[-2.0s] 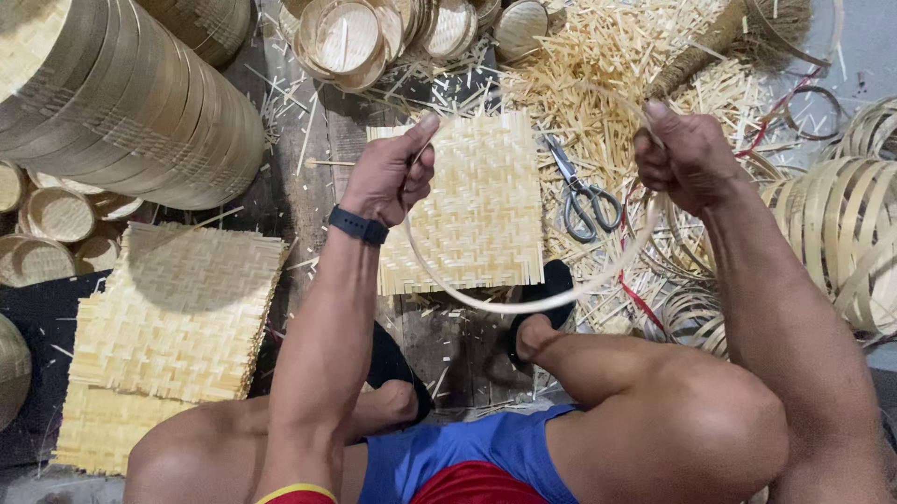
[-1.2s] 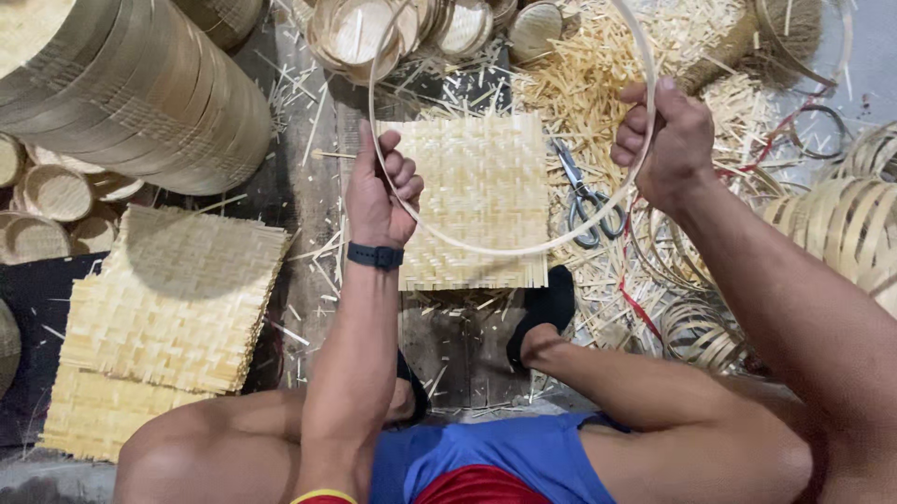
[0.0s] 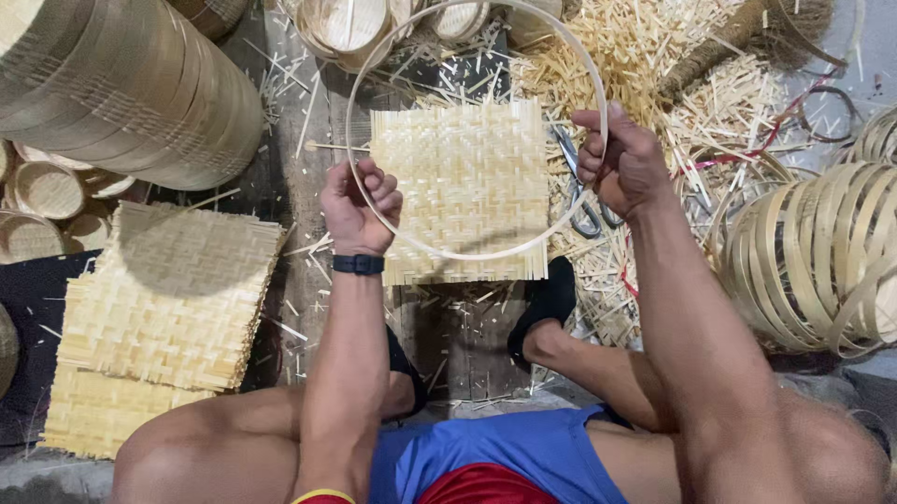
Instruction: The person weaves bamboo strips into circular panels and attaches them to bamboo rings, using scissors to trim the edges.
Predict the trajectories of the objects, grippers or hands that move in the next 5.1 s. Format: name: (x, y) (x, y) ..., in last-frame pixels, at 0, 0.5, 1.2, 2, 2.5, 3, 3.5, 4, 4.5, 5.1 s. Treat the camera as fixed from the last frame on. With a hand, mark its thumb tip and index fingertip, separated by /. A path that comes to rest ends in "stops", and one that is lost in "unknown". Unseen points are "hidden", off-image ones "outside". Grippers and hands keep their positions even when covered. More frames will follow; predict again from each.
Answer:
bamboo ring: (476, 127) (496, 228) (469, 145) (467, 202) (466, 203) (465, 204) (466, 207) (465, 214) (468, 222) (467, 222)
left hand: (342, 158)/(362, 168) (379, 165)/(389, 197) (343, 169)/(365, 186) (383, 209)/(376, 206) (385, 216)/(381, 213) (386, 220)/(383, 213) (389, 223)/(383, 220) (386, 227)/(381, 226) (454, 146)/(451, 136) (451, 135)/(450, 150)
right hand: (618, 101)/(579, 119) (582, 110)/(558, 142) (590, 122)/(563, 123) (546, 195)/(542, 167) (539, 195)/(545, 184) (539, 195)/(544, 187) (540, 200)/(545, 195) (537, 206)/(545, 200) (434, 298)/(429, 254) (469, 133)/(468, 136)

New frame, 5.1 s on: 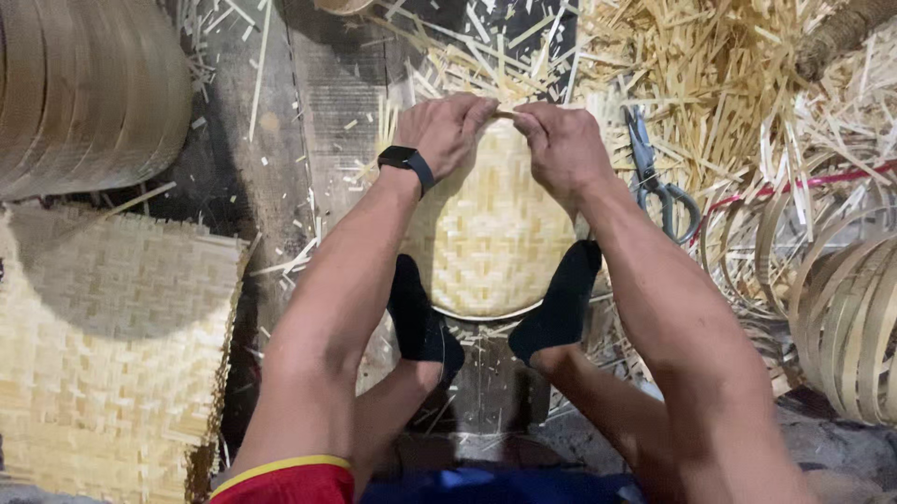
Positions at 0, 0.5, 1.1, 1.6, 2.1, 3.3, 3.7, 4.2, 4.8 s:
bamboo ring: (493, 216) (490, 214) (481, 214) (474, 187) (465, 188) (482, 219) (471, 233) (475, 230) (465, 233)
woven bamboo mat: (493, 216) (491, 214) (482, 215) (474, 187) (465, 188) (482, 216) (471, 233) (475, 230) (465, 233)
round wooden mold: hidden hidden hidden hidden hidden (486, 223) (474, 236) (480, 232) (469, 236)
scissors: (652, 182) (652, 182) (652, 182) (652, 182) (652, 182) (652, 182) (652, 182) (639, 182) (624, 245)
left hand: (488, 106)/(482, 115) (466, 88)/(462, 112) (395, 134)/(405, 146) (341, 195)/(353, 208) (351, 173)/(365, 182) (396, 206)/(398, 196) (405, 227)/(392, 228) (486, 198)/(417, 186) (524, 232)/(494, 193)
right hand: (518, 116)/(514, 112) (577, 137)/(569, 160) (583, 146)/(575, 171) (818, 198)/(833, 209) (560, 231)/(559, 218) (579, 210)/(575, 201) (548, 226)/(557, 218) (628, 221)/(660, 204) (601, 260)/(628, 253)

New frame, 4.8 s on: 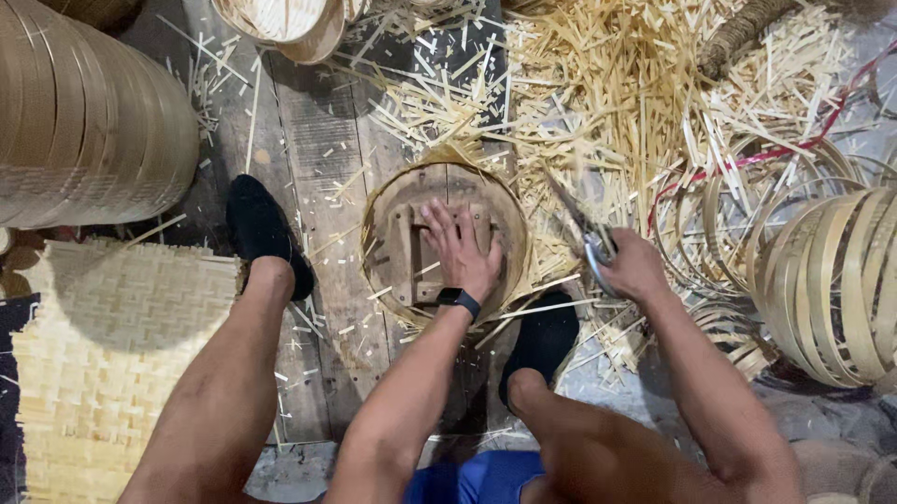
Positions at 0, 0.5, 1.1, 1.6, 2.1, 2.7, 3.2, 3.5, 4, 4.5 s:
scissors: (589, 235) (555, 219) (558, 216) (551, 220) (540, 208) (524, 188) (525, 195) (545, 216) (547, 214) (552, 213)
left hand: (497, 236)/(464, 201) (496, 255)/(474, 208) (488, 278)/(490, 221) (504, 239)/(434, 220) (496, 261)/(454, 217) (487, 284)/(465, 226) (463, 302)/(467, 239) (491, 244)/(425, 209) (492, 265)/(453, 203) (486, 285)/(469, 214)
right hand: (576, 255)/(605, 247) (555, 244)/(591, 228) (544, 227)/(585, 217) (542, 231)/(578, 215) (556, 213)/(573, 202) (545, 205)/(567, 199) (550, 209)/(568, 207) (549, 230)/(580, 225) (551, 228)/(579, 231) (571, 208)/(579, 193)

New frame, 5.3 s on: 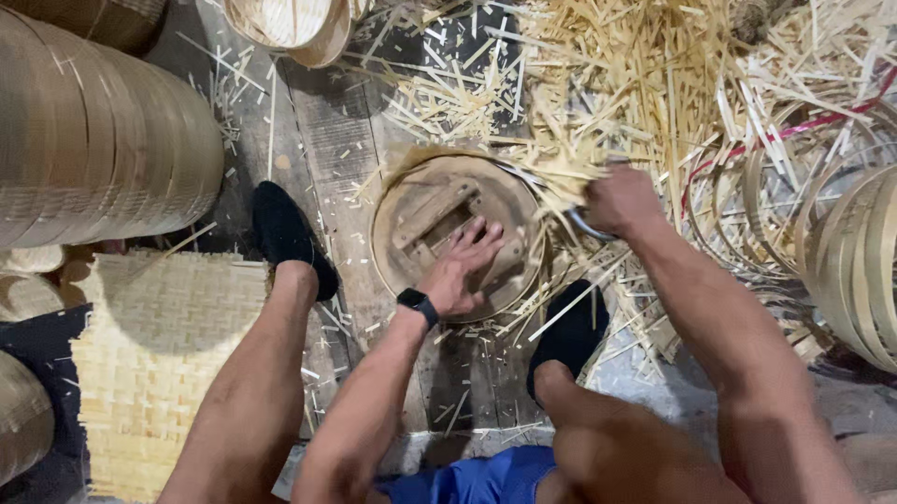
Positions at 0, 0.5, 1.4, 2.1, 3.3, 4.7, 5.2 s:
round wooden mold: (458, 237) (456, 237) (463, 237) (462, 242) (460, 245) (465, 256) (456, 249)
scissors: (563, 199) (557, 202) (541, 189) (570, 190) (540, 180) (626, 157) (626, 157)
left hand: (481, 298)/(504, 238) (523, 258)/(473, 215) (503, 303)/(490, 232) (458, 314)/(484, 264) (455, 312)/(481, 277) (507, 175)/(489, 171) (397, 196)/(387, 203)
right hand: (585, 203)/(601, 205) (566, 203)/(590, 192) (555, 203)/(589, 184) (595, 211)/(613, 200) (560, 178)/(582, 182) (537, 239)/(542, 239) (535, 252)/(547, 248)

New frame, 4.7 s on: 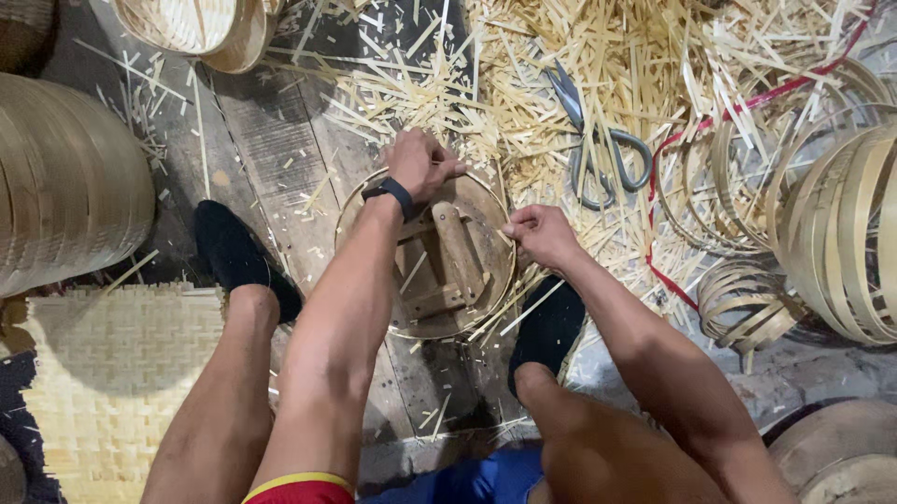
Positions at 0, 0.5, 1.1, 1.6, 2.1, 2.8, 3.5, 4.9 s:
bamboo ring: (426, 252) (422, 243) (429, 242) (431, 214) (433, 213) (386, 192) (330, 187) (386, 230)
woven bamboo mat: hidden hidden hidden hidden hidden (376, 182) (331, 191) (387, 232)
round wooden mold: (432, 255) (422, 247) (427, 246) (430, 218) (431, 218) (402, 203) (471, 216) hidden
left hand: (466, 166)/(446, 163) (352, 197)/(343, 204) (352, 257)/(347, 266) (366, 264)/(368, 271) (415, 298)/(408, 302) (347, 260)/(317, 241) (176, 179)/(209, 223) (231, 267)/(233, 251)
right hand: (504, 229)/(510, 227) (503, 243)/(516, 237) (506, 257)/(517, 251) (513, 234)/(519, 226) (512, 236)/(520, 236) (405, 219)/(393, 191) (519, 211)/(478, 203) (522, 258)/(531, 270)

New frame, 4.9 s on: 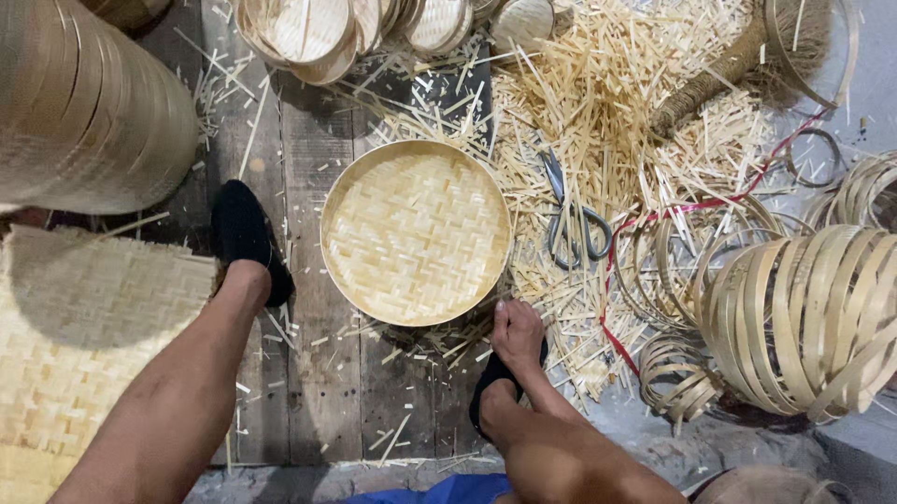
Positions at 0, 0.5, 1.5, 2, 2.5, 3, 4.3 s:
bamboo ring: (415, 232) (415, 232) (325, 45) outside outside outside hidden
woven bamboo mat: (415, 234) (415, 234) (327, 50) outside outside outside hidden
woven bamboo mat: (87, 336) (87, 336) (87, 336) (87, 336) (87, 336) (87, 336) (272, 240)
left hand: (263, 232)/(260, 225) (374, 264)/(353, 241) (243, 186)/(248, 180) outside outside (134, 283)/(22, 250) (230, 332)/(256, 264)
right hand: (500, 303)/(504, 317) (495, 300)/(500, 313) (492, 296)/(491, 306) (493, 295)/(492, 305) (496, 290)/(496, 300) (496, 290)/(494, 300) (504, 279)/(499, 291)

